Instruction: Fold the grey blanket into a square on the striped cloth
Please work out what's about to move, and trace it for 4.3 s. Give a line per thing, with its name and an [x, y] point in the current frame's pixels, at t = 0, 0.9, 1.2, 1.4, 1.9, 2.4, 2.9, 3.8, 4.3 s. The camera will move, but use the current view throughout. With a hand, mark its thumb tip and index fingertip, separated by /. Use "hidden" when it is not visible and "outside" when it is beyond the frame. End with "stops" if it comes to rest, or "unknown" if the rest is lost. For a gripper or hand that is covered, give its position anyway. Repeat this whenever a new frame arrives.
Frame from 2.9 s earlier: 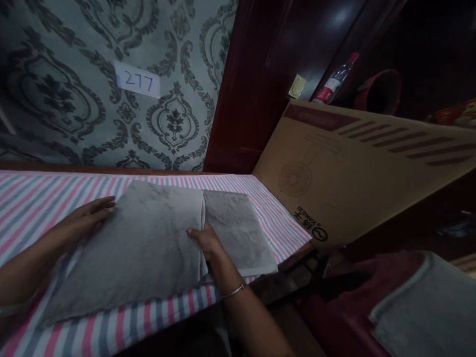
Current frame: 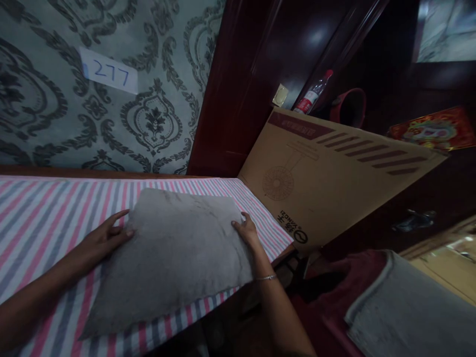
grey blanket: [181, 253] [185, 249] [182, 244] [147, 229] [104, 264] [93, 269] [106, 269] [122, 276] [130, 270]
right hand: [232, 222]/[241, 213] [236, 233]/[243, 227] [233, 213]/[232, 203] [223, 196]/[222, 185] [198, 229]/[197, 227] [196, 233]/[193, 226] [151, 234]/[145, 213] [152, 213]/[160, 201] [155, 215]/[162, 203]

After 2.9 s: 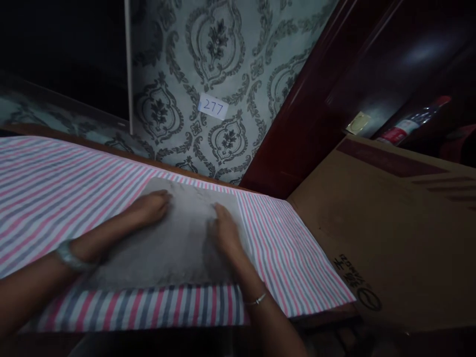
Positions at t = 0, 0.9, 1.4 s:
grey blanket: [182, 238] [184, 250] [191, 247]
left hand: [166, 205]/[169, 201] [176, 201]/[175, 190] [173, 243]/[173, 217]
right hand: [214, 224]/[212, 206] [212, 208]/[218, 200] [214, 211]/[219, 203]

